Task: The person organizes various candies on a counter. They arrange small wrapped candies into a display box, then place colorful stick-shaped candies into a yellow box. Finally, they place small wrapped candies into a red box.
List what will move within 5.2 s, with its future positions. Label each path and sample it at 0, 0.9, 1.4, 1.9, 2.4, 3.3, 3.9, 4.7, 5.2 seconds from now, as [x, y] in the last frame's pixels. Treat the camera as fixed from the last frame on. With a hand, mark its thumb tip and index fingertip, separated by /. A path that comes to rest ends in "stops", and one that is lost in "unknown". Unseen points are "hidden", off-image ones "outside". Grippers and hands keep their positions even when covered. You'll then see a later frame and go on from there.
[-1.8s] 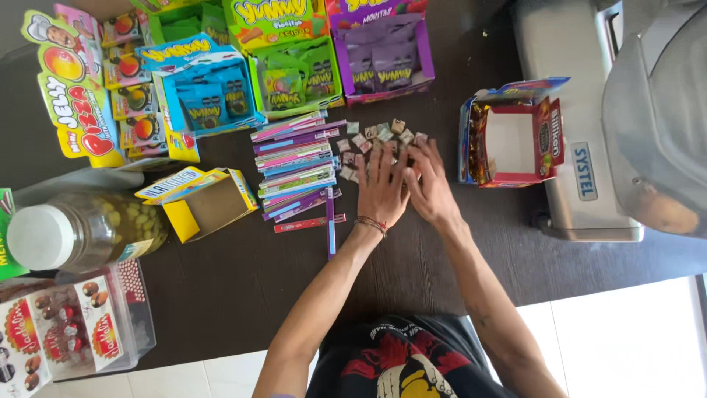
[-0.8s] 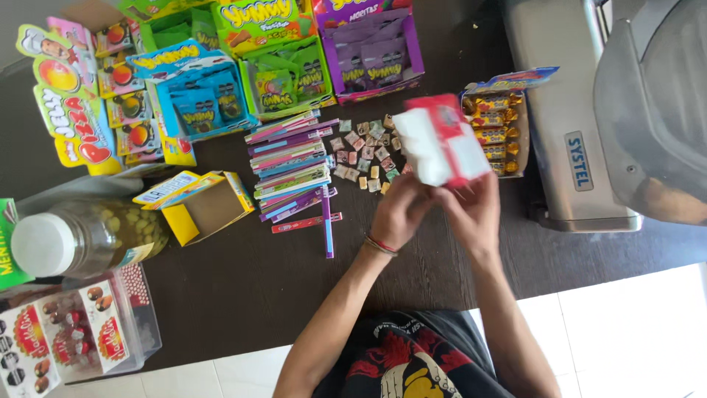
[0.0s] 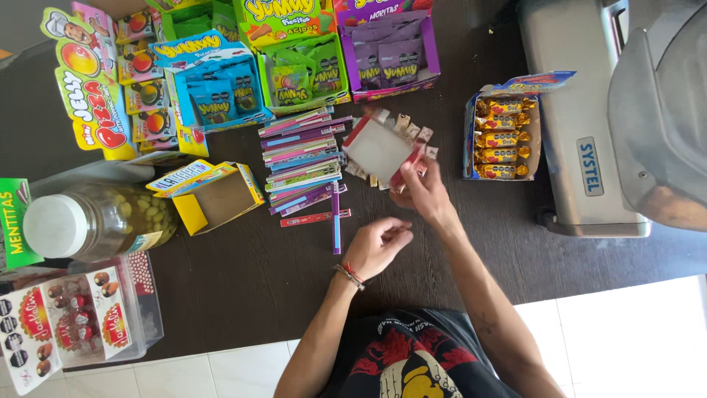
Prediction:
red Billiken box: [383, 149] [375, 159] [375, 159] [375, 159] [365, 156] [389, 164] [469, 146] stops
blue box of gold-wrapped candies: [503, 135] [491, 78] [476, 50] stops
large bunch of colorful candy sticks: [303, 172] [303, 172] [303, 172] [303, 172] [303, 172] [303, 172] [303, 172] [326, 184] [325, 189]
purple and blue candy stick: [336, 219] [336, 219] [336, 219] [336, 219] [336, 219] [342, 208] [356, 204] [348, 206] [360, 213]
left hand: [410, 233]/[410, 226] [444, 242]/[445, 235] [439, 243]/[440, 236] [431, 244]/[432, 238] [372, 248]/[369, 236] [334, 206]/[313, 190] [357, 221]/[331, 173] [320, 218]/[307, 152] [322, 222]/[304, 151]
right hand: [403, 162]/[417, 155] [489, 116]/[518, 117] [465, 86]/[498, 96] [459, 92]/[496, 99] [395, 168]/[406, 150] [413, 163]/[414, 171] [488, 159]/[484, 162] [363, 212]/[349, 193] [349, 222]/[361, 219]

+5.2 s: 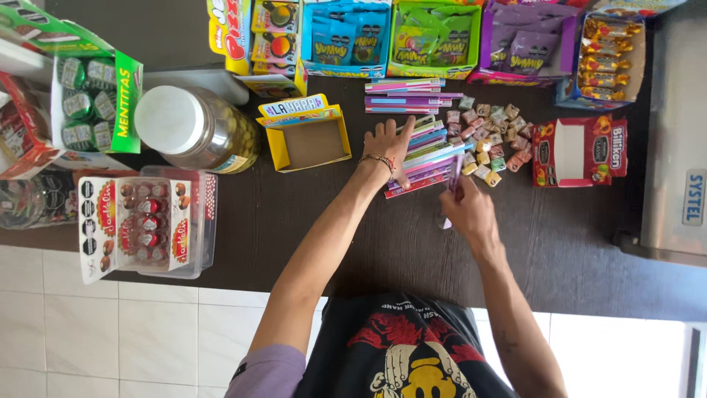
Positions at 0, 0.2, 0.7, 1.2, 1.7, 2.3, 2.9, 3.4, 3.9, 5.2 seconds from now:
large bunch of colorful candy sticks: [429, 157] [428, 159] [425, 166] [421, 164] [418, 163] [424, 144] [305, 115] [302, 117] [289, 109] [284, 132]
purple and blue candy stick: [453, 190] [433, 191] hidden hidden hidden hidden hidden hidden hidden hidden
left hand: [407, 190]/[410, 116] [419, 185]/[408, 120] [421, 181]/[399, 142] [433, 181]/[402, 150] [439, 177]/[405, 153] [435, 170]/[417, 138] [326, 137]/[289, 95] [323, 133]/[278, 92] [300, 128]/[252, 104] [297, 161]/[286, 158]
right hand: [441, 196]/[450, 196] [433, 189]/[432, 189] [424, 173]/[426, 183] [403, 180]/[407, 184] [385, 170]/[406, 174] [394, 159]/[427, 140] [307, 143]/[317, 98] [303, 140]/[314, 97] [303, 144]/[316, 106] [321, 152]/[325, 111]

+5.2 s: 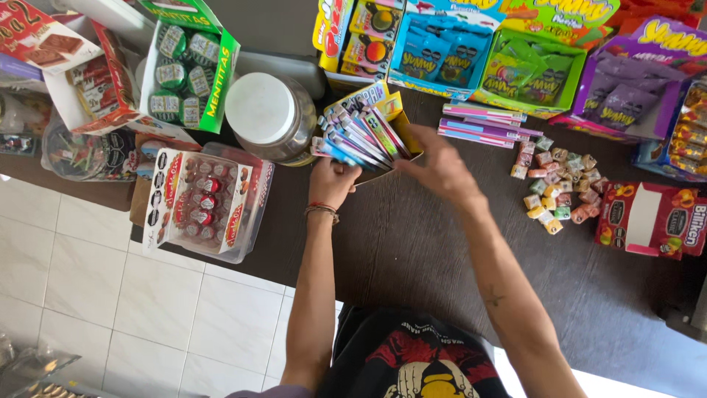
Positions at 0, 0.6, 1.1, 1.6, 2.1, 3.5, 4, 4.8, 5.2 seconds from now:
red Billiken box: [648, 219] [648, 219] [648, 219] [648, 219] [648, 219] [657, 222] [689, 222] [569, 144] [537, 151]
small bunch of pink and purple candy sticks: [485, 125] [485, 126] [479, 127] [480, 135] [444, 93] [387, 127] stops
left hand: [361, 168]/[348, 162] [343, 168]/[339, 168] [353, 182]/[345, 178] [380, 187]/[375, 180] [375, 183]/[370, 174] [457, 256]/[461, 248] [559, 229]/[565, 158] [505, 187]/[485, 156] [499, 181]/[466, 150]
right hand: [394, 168]/[408, 127] [464, 143]/[482, 103] [456, 149]/[464, 105] [458, 140]/[460, 119] [424, 92]/[427, 88] [595, 241]/[628, 238] [638, 247]/[645, 248] [565, 179]/[565, 173] [568, 193]/[579, 177]

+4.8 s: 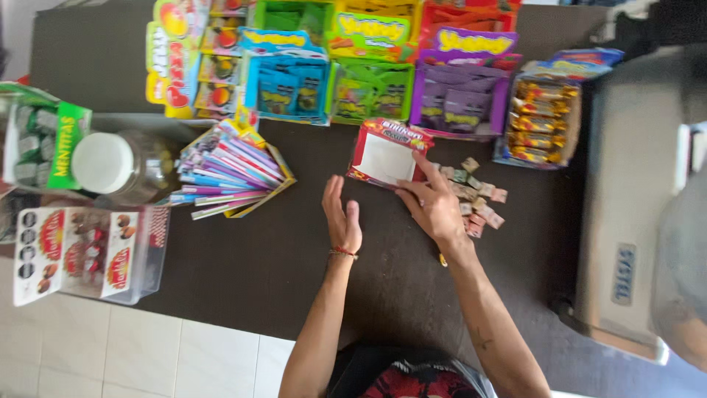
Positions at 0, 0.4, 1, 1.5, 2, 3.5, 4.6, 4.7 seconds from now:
red Billiken box: [389, 155] [369, 165] [369, 165] [369, 165] [373, 163] [366, 211] stops
small green wrapped candy: hidden hidden hidden [427, 182] [428, 175] [324, 209] stops
left hand: [351, 202]/[340, 175] [356, 196]/[324, 171] [364, 200]/[333, 174] [373, 206]/[334, 171] [351, 156]/[337, 147] [347, 216]/[340, 191] [345, 217]/[338, 204] [345, 216]/[338, 205]
right hand: [399, 187]/[398, 181] [419, 198]/[422, 183] [421, 185]/[455, 167] [425, 178]/[445, 169] [418, 172]/[435, 168] [343, 220]/[358, 210] [352, 214]/[355, 211] [352, 213]/[358, 211]

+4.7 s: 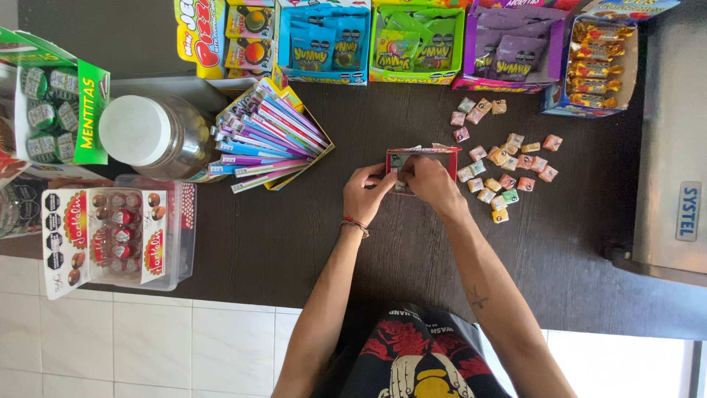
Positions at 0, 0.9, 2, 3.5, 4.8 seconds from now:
right hand: [400, 175]/[404, 173] [407, 172]/[411, 161] [468, 164]/[465, 158] [465, 183]/[470, 169] [409, 179]/[415, 154]

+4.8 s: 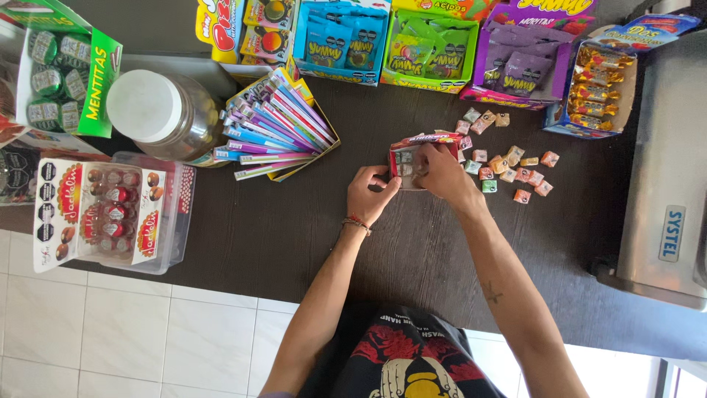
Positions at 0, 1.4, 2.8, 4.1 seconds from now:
small green wrapped candy: [489, 186] [489, 186] [452, 196] [420, 172]
right hand: [411, 181]/[419, 157] [420, 160]/[430, 151] [438, 200]/[451, 183] [426, 179]/[435, 169]

